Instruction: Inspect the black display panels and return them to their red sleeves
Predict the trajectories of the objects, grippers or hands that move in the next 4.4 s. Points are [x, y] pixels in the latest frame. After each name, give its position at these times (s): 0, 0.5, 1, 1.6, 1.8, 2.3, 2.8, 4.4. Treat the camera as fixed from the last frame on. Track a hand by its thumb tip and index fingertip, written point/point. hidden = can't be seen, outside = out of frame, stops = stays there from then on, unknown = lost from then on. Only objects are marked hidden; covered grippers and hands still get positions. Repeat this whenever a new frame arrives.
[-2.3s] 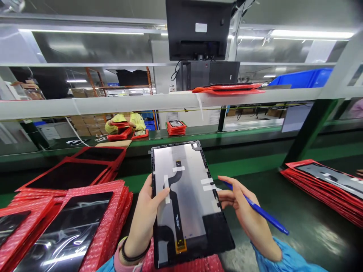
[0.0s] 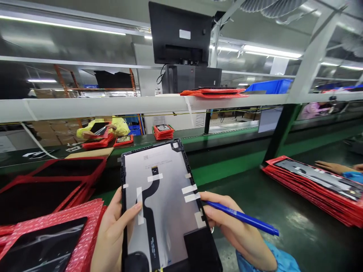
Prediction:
black display panel: [164, 212] [163, 211] [164, 210] [169, 210] [168, 210] [188, 198] [188, 203] [140, 191]
blue pen: [243, 218] [245, 233] [245, 230] [252, 231] [248, 226] [229, 200] [235, 212] [226, 246]
left hand: [144, 195]/[133, 177] [144, 197]/[132, 179] [146, 202]/[132, 181] [149, 203]/[134, 181] [150, 203]/[135, 181] [162, 217]/[177, 203] [187, 262]/[201, 245] [91, 203]/[91, 204]
right hand: [205, 207]/[199, 197] [204, 223]/[190, 207] [201, 214]/[201, 219] [205, 204]/[218, 229] [204, 200]/[210, 223] [220, 192]/[200, 184] [217, 211]/[206, 198] [192, 247]/[180, 197]

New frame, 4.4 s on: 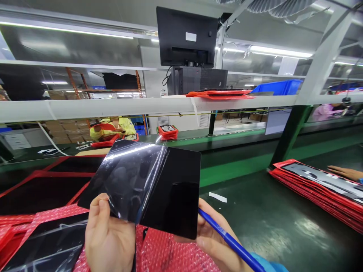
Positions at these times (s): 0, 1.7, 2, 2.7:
black display panel: [149, 187] [159, 226] [163, 215] [165, 216]
blue pen: [231, 242] [251, 253] [241, 241] [216, 231]
left hand: [104, 196]/[104, 197] [117, 190]/[118, 188] [128, 190]/[131, 194] [128, 198]/[134, 207]
right hand: [199, 241]/[186, 195] [205, 238]/[207, 252] [201, 223]/[196, 219] [184, 247]/[200, 185]

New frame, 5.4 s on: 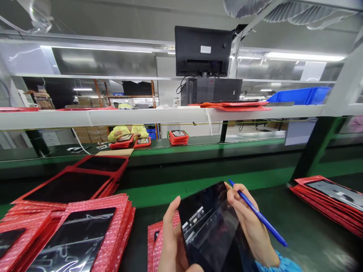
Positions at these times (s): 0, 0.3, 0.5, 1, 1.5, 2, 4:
black display panel: [214, 236] [214, 238] [211, 237] [209, 244] [215, 241] [211, 241] [179, 263]
blue pen: [258, 214] [263, 210] [263, 208] [269, 213] [260, 208] [241, 203] [239, 226]
right hand: [230, 196]/[234, 193] [240, 194]/[243, 192] [244, 192]/[245, 187] [239, 192]/[243, 187] [234, 191]/[238, 185] [217, 198]/[219, 187] [225, 217]/[223, 212]

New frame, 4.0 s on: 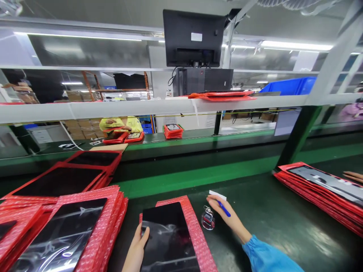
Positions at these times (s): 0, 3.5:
blue pen: [223, 208] [221, 267]
right hand: [210, 201]/[210, 197] [192, 262]/outside

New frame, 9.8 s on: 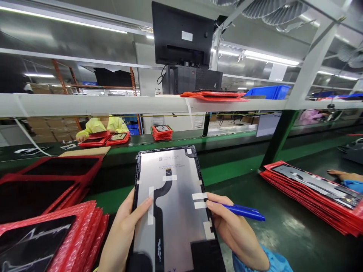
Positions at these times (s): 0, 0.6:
black display panel: [171, 212] [162, 204]
blue pen: [238, 211] [260, 223]
right hand: [208, 200]/[203, 196] [234, 194]/[218, 189]

